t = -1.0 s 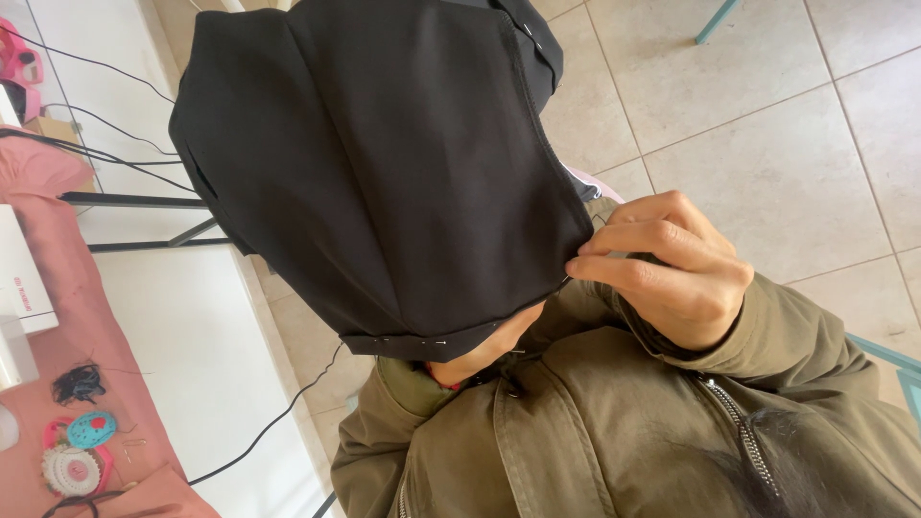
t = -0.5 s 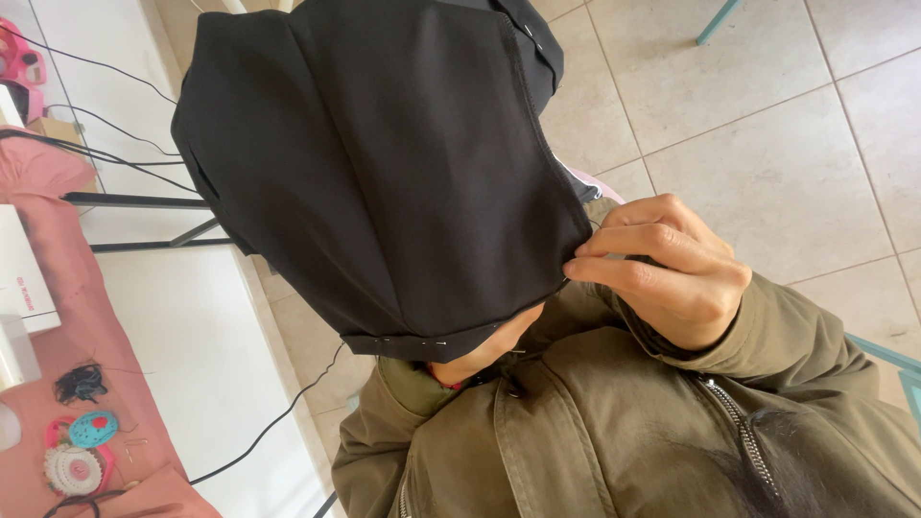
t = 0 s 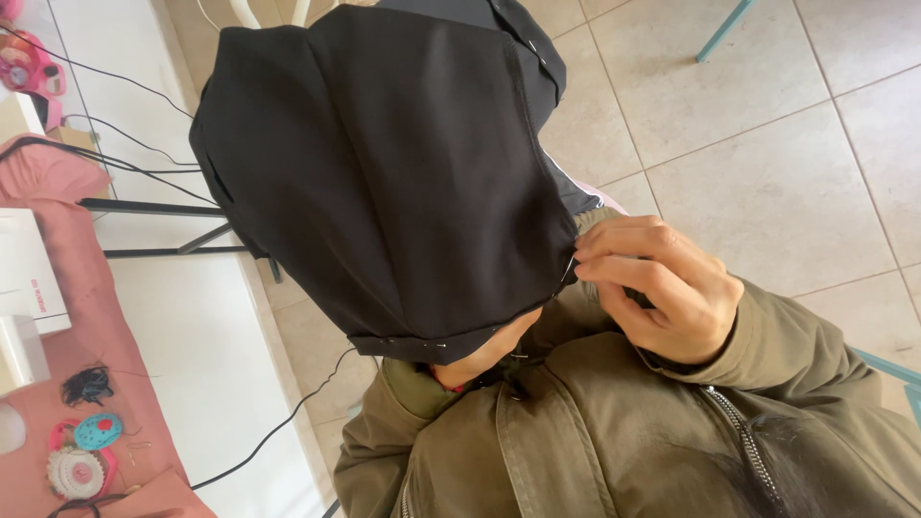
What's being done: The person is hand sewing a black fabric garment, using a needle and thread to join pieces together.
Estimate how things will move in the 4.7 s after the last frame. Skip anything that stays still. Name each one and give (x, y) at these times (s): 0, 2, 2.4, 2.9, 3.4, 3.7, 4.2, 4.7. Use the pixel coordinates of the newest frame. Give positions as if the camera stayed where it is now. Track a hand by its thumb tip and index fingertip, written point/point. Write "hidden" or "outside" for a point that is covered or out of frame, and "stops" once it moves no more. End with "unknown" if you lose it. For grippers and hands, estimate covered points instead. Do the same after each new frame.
sewing needle with black thread: (570, 265) hidden hidden hidden (676, 245) (652, 252) (607, 266) (583, 262)
right hand: (596, 257)/(588, 258) (912, 374)/(907, 361) (590, 284)/(584, 240) (597, 264)/(613, 245) (705, 219)/(703, 214) (812, 485)/(785, 497) (622, 275)/(612, 265) (608, 254)/(605, 239)

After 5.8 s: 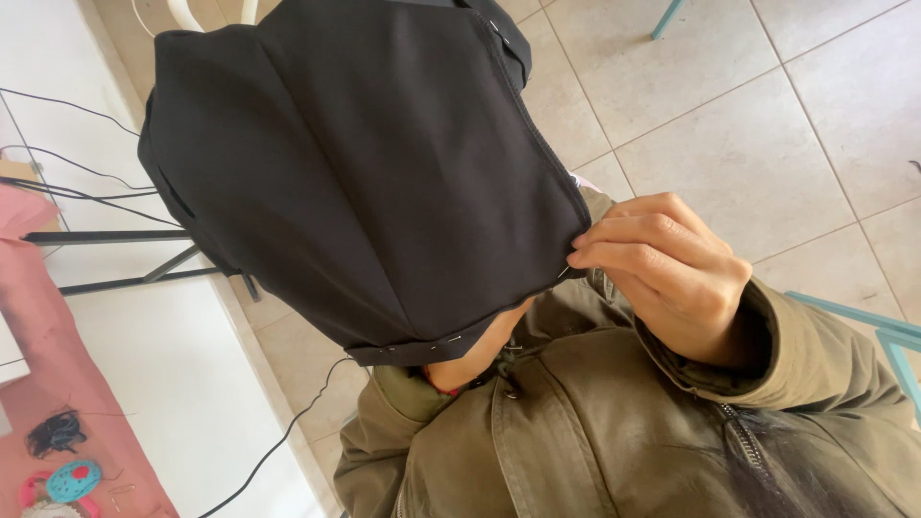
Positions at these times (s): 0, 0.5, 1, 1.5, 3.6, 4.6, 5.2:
right hand: (590, 254)/(582, 249) (582, 264)/(582, 253) (577, 269)/(576, 259) (589, 276)/(576, 259) unknown

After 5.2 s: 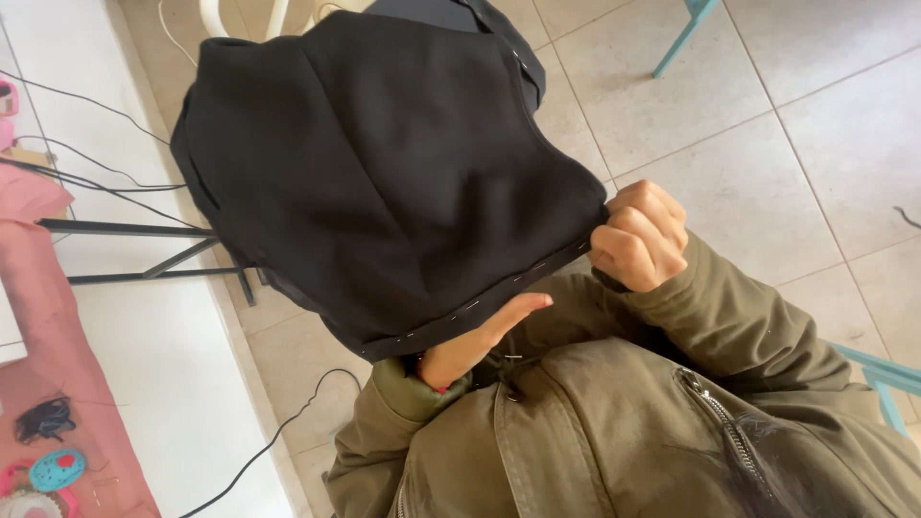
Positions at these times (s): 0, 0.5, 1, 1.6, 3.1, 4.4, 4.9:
black fabric garment: (380, 184) (344, 193) (353, 187) (371, 177) (384, 177) stops
sewing needle with black thread: hidden hidden hidden hidden (549, 266) (569, 225) (571, 244)
left hand: (531, 299)/(532, 274) (486, 282)/(448, 190) (476, 229)/(476, 207) (471, 244)/(510, 223) (494, 261)/(528, 237) (538, 268)/(531, 206) (506, 266)/(537, 244)
right hand: (602, 213)/(604, 229) (528, 220)/(529, 198) (541, 224)/(546, 206) (653, 301)/(671, 272) (565, 247)/(563, 246) (584, 213)/(584, 202) unknown

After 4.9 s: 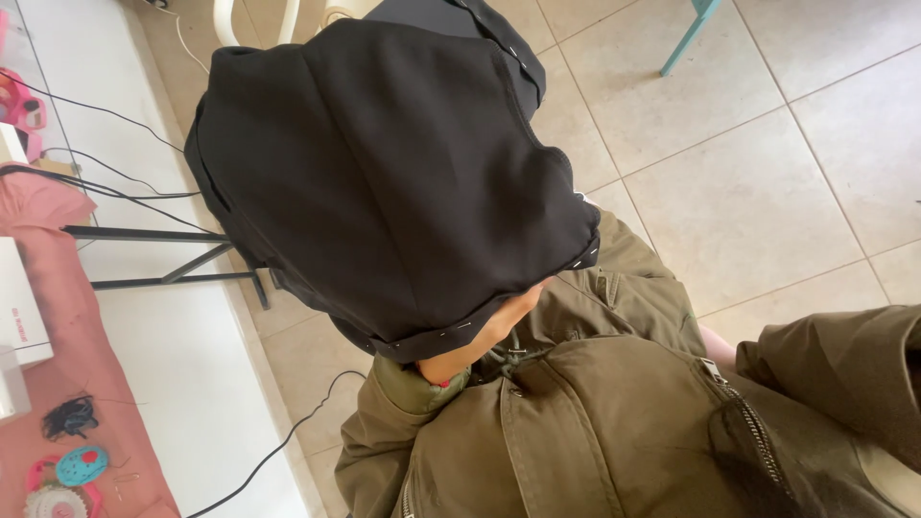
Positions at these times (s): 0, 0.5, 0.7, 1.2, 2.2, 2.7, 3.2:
sewing needle with black thread: (579, 250) (581, 271) (582, 280) (561, 267) stops

